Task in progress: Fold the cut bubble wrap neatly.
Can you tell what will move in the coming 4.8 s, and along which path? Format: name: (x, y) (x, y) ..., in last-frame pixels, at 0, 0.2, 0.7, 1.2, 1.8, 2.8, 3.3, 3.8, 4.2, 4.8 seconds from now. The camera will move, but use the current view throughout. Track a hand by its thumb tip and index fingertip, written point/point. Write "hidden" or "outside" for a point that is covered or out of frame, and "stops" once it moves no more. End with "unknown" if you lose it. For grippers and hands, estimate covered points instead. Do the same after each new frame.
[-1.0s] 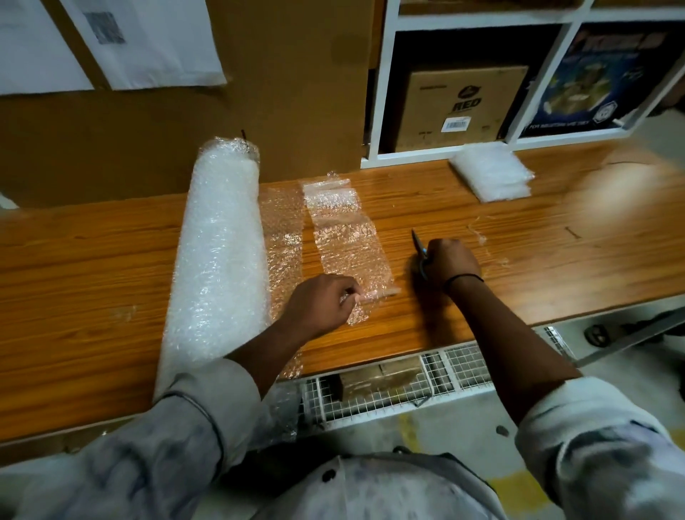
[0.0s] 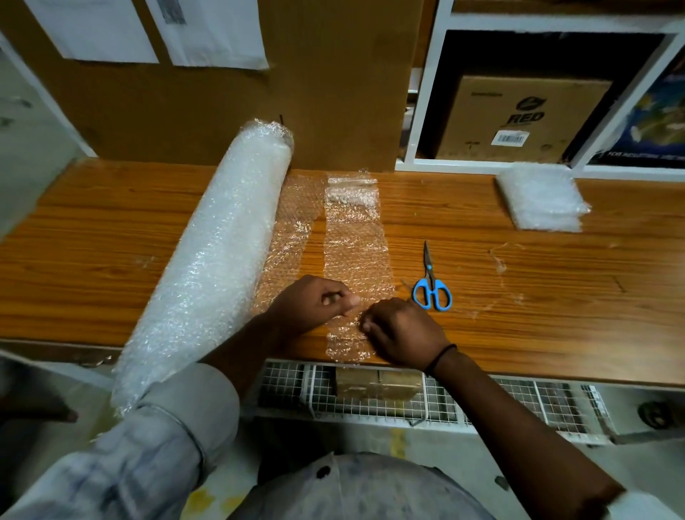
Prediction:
cut bubble wrap strip: (358, 263) (357, 261) (352, 252) (352, 237) (350, 237) (354, 244) (352, 235) (355, 232) (354, 235) (359, 250)
left hand: (359, 307)/(356, 307) (355, 344)/(352, 329) (341, 287)/(341, 299) (332, 270)/(326, 256) (330, 291)/(330, 287) (336, 276)/(336, 258) (331, 280)/(333, 261) (332, 281)/(333, 259) (337, 282)/(337, 278) (338, 257)/(336, 243)
right hand: (366, 325)/(369, 328) (364, 321)/(368, 324) (370, 306)/(363, 287) (373, 250)/(367, 239) (355, 303)/(360, 287) (372, 248)/(372, 247) (365, 234)/(362, 219) (350, 272)/(357, 247) (353, 292)/(358, 262) (375, 260)/(373, 251)

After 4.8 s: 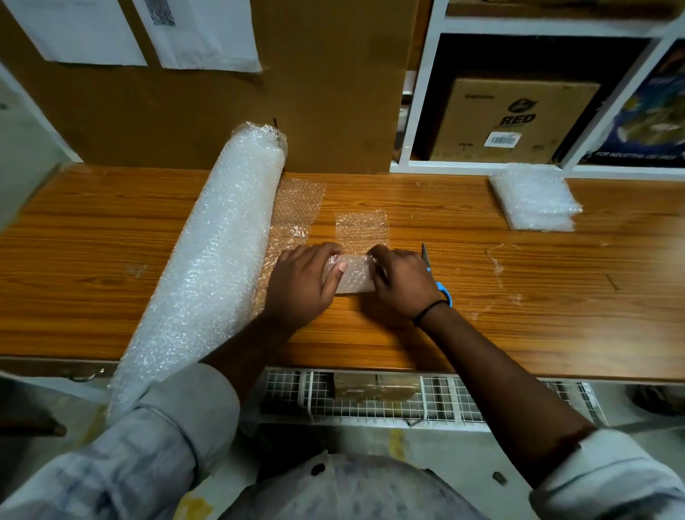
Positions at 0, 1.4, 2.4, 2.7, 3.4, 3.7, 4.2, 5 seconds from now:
cut bubble wrap strip: (360, 255) (354, 229) (379, 218) (452, 193) (553, 158) (544, 182) (533, 188) (530, 191)
left hand: (339, 263)/(337, 248) (352, 263)/(346, 238) (385, 227)/(371, 204) (454, 206)/(441, 178) (551, 171)/(535, 145) (544, 178)/(528, 155) (540, 191)/(527, 165) (538, 193)/(519, 168)
right hand: (376, 265)/(373, 255) (357, 241)/(360, 228) (402, 211)/(404, 186) (473, 189)/(477, 164) (573, 159)/(578, 131) (561, 185)/(559, 162) (540, 176)/(539, 162) (541, 187)/(543, 172)

